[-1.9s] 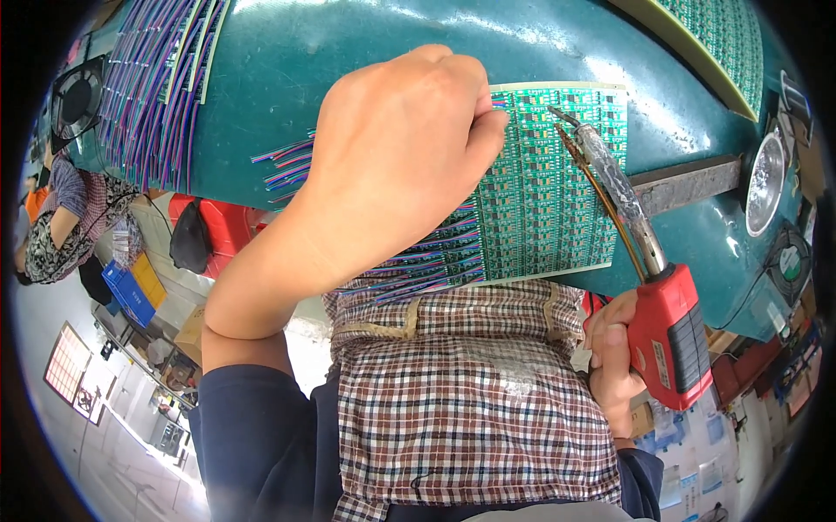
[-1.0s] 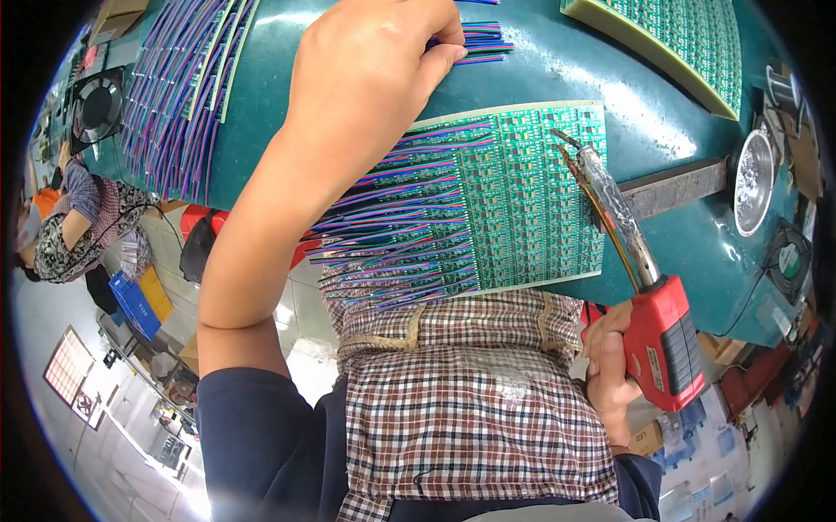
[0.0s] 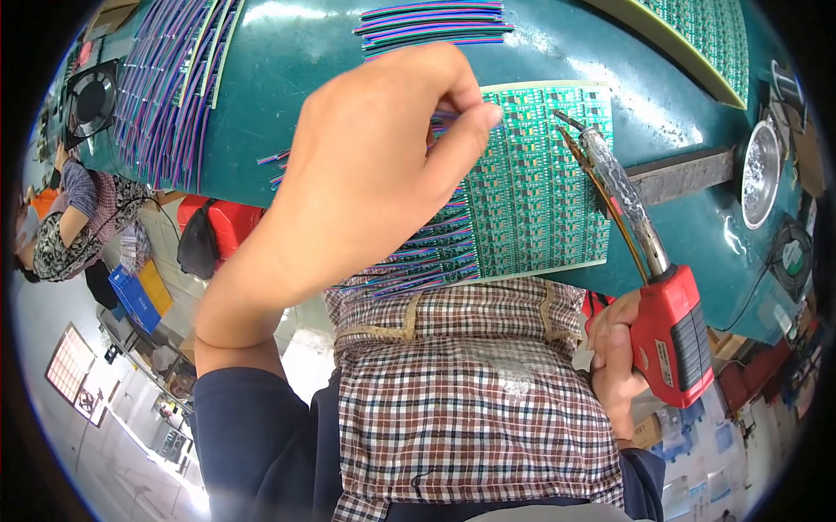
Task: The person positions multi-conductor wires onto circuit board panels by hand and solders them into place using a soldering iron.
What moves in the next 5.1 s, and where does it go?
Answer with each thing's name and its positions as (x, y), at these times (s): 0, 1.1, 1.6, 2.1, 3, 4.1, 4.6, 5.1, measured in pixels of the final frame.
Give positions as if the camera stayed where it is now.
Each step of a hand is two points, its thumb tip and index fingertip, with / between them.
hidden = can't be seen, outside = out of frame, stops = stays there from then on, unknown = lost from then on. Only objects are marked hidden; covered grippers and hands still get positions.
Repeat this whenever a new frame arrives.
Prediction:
red soldering gun: (661, 290) (632, 272) (643, 279) (636, 279) (636, 282) (634, 281) (650, 288) (649, 287)
multicolored ribbon wire: (441, 120) (462, 138) (462, 140) (462, 138) (464, 138) (464, 142) (466, 141) (450, 137)
left hand: (475, 115)/(455, 108) (472, 121)/(451, 129) (473, 122)/(452, 131) (475, 122)/(451, 129) (480, 125)/(453, 126) (482, 130)/(456, 130) (480, 129)/(455, 129) (458, 48)/(450, 31)
right hand: (605, 321)/(607, 322) (586, 315)/(590, 316) (589, 320)/(596, 319) (587, 322)/(592, 320) (589, 324)/(593, 321) (590, 324)/(594, 327) (595, 328)/(603, 310) (596, 327)/(603, 306)

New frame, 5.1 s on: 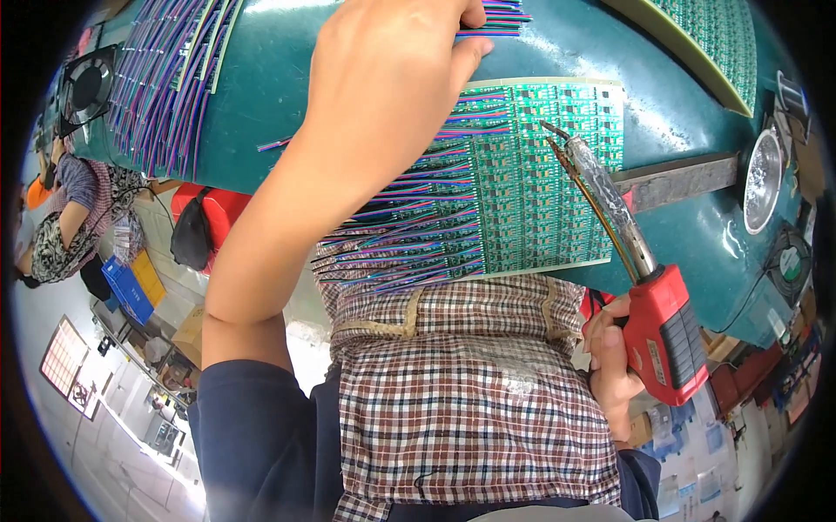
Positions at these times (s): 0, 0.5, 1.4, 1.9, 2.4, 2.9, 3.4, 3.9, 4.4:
red soldering gun: (652, 288) (653, 291) (635, 284) (634, 280) (638, 286) (631, 288) (634, 289) (626, 287) (649, 293)
multicolored ribbon wire: hidden (504, 27) (472, 145) (508, 141) stops
left hand: (471, 39)/(465, 20) (490, 7)/outside (487, 133)/(463, 133) (488, 133)/(463, 136) stops
right hand: (598, 327)/(605, 306) (601, 326)/(608, 305) (586, 327)/(597, 305) (586, 321)/(591, 320) (588, 325)/(594, 327) (587, 327)/(592, 321) (588, 329)/(595, 326) (587, 328)/(591, 326) (594, 328)/(599, 321)

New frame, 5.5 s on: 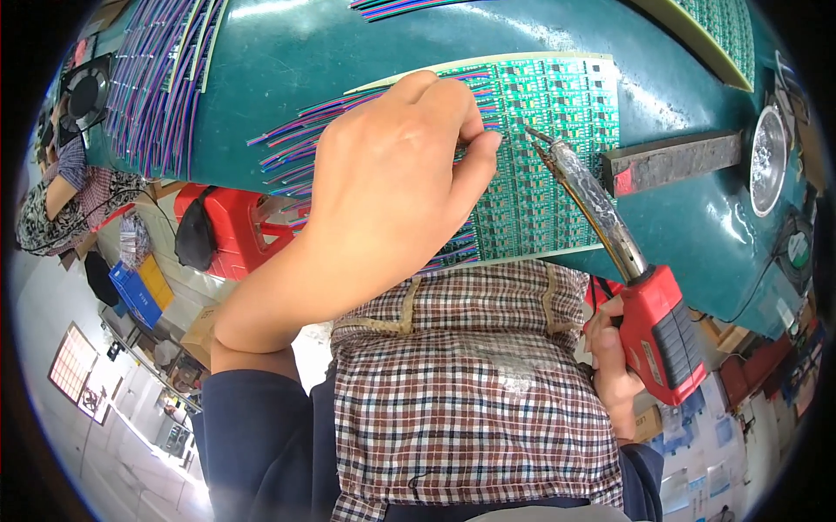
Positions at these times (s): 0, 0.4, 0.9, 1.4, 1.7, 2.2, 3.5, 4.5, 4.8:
red soldering gun: (645, 288) (631, 279) (634, 277) (637, 279) (626, 274) (637, 281) (632, 281) stops
multicolored ribbon wire: (461, 146) (463, 145) (497, 137) (498, 139) stops

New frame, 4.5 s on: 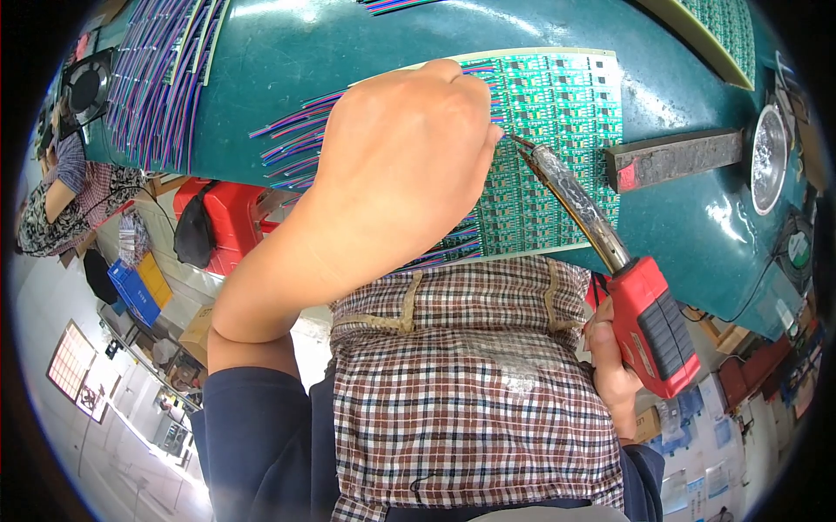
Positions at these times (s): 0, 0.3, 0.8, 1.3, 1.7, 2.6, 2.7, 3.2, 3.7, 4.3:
left hand: (482, 133)/(456, 128) (484, 135)/(459, 130) (483, 136)/(461, 134) (485, 132)/(462, 132) (486, 129)/(462, 131) (483, 133)/(461, 132) (477, 122)/(458, 120) (468, 121)/(456, 110) (473, 116)/(458, 106) (477, 119)/(461, 109)

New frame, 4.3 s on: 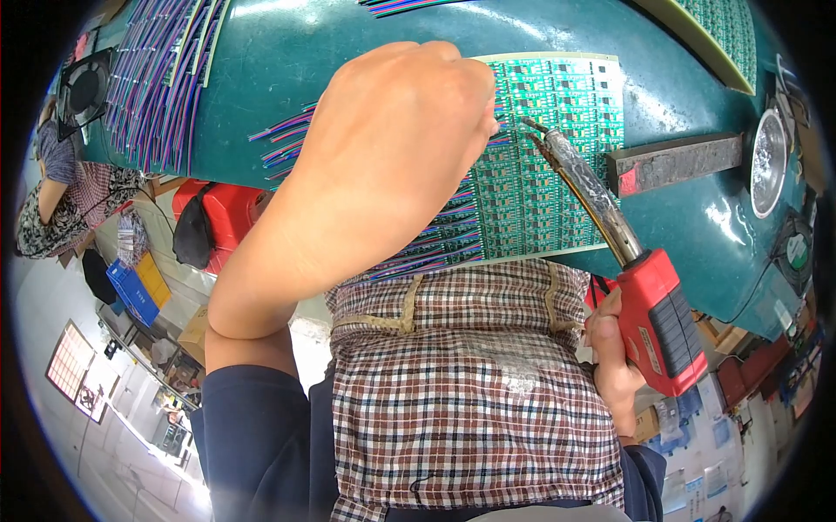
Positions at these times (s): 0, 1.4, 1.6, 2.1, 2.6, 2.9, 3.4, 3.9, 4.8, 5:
red soldering gun: (643, 274) (657, 279) (658, 281) (659, 282) (659, 283) (655, 285) (631, 274) (623, 272) (774, 317) (776, 313)
multicolored ribbon wire: hidden hidden hidden (465, 9) (429, 61) (450, 145) (466, 146) (498, 145) (450, 158) (471, 143)
left hand: (478, 120)/(462, 110) (468, 13)/(452, 6) (460, 2)/outside outside (468, 66)/(453, 57) (477, 137)/(457, 128) (479, 135)/(454, 144) (477, 134)/(452, 145) (476, 147)/(454, 152) (488, 139)/(465, 141)
right hand: (594, 317)/(598, 319) (604, 315)/(606, 316) (605, 317)/(606, 317) (607, 318)/(606, 321) (610, 318)/(609, 322) (604, 321)/(603, 326) (587, 320)/(593, 305) (585, 318)/(588, 316) (748, 292)/(754, 282) (732, 308)/(739, 286)

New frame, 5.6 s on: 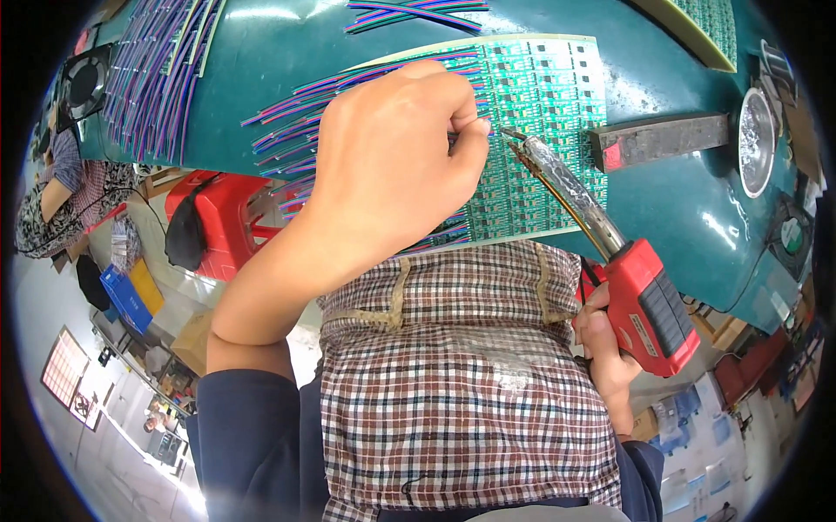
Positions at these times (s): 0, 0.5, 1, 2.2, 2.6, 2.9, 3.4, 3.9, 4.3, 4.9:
red soldering gun: (628, 265) (626, 261) (628, 269) (623, 270) (630, 271) (624, 267) (653, 274) (659, 273) (658, 274) (646, 287)
multicolored ribbon wire: (455, 134) (459, 135) (461, 136) (460, 133) (493, 132) (493, 135) (492, 135) (471, 137) (471, 137) hidden
multicolored ribbon wire: (415, 10) (415, 10) (415, 10) (415, 10) (415, 10) (415, 10) (415, 10) (415, 10) (465, 22) (440, 146)
left hand: (472, 121)/(446, 127) (470, 121)/(448, 126) (470, 122)/(447, 127) (474, 127)/(451, 128) (479, 125)/(449, 125) (476, 128)/(450, 127) (475, 131)/(449, 133) (463, 96)/(441, 91) (440, 25)/(436, 8) (465, 140)/(455, 133)
right hand: (587, 311)/(590, 299) (586, 308)/(587, 306) (585, 314)/(590, 309) (583, 316)/(586, 316) (590, 315)/(593, 306) (585, 314)/(590, 314) (603, 312)/(607, 311) (610, 304)/(611, 307) (609, 306)/(608, 310) (597, 321)/(596, 324)

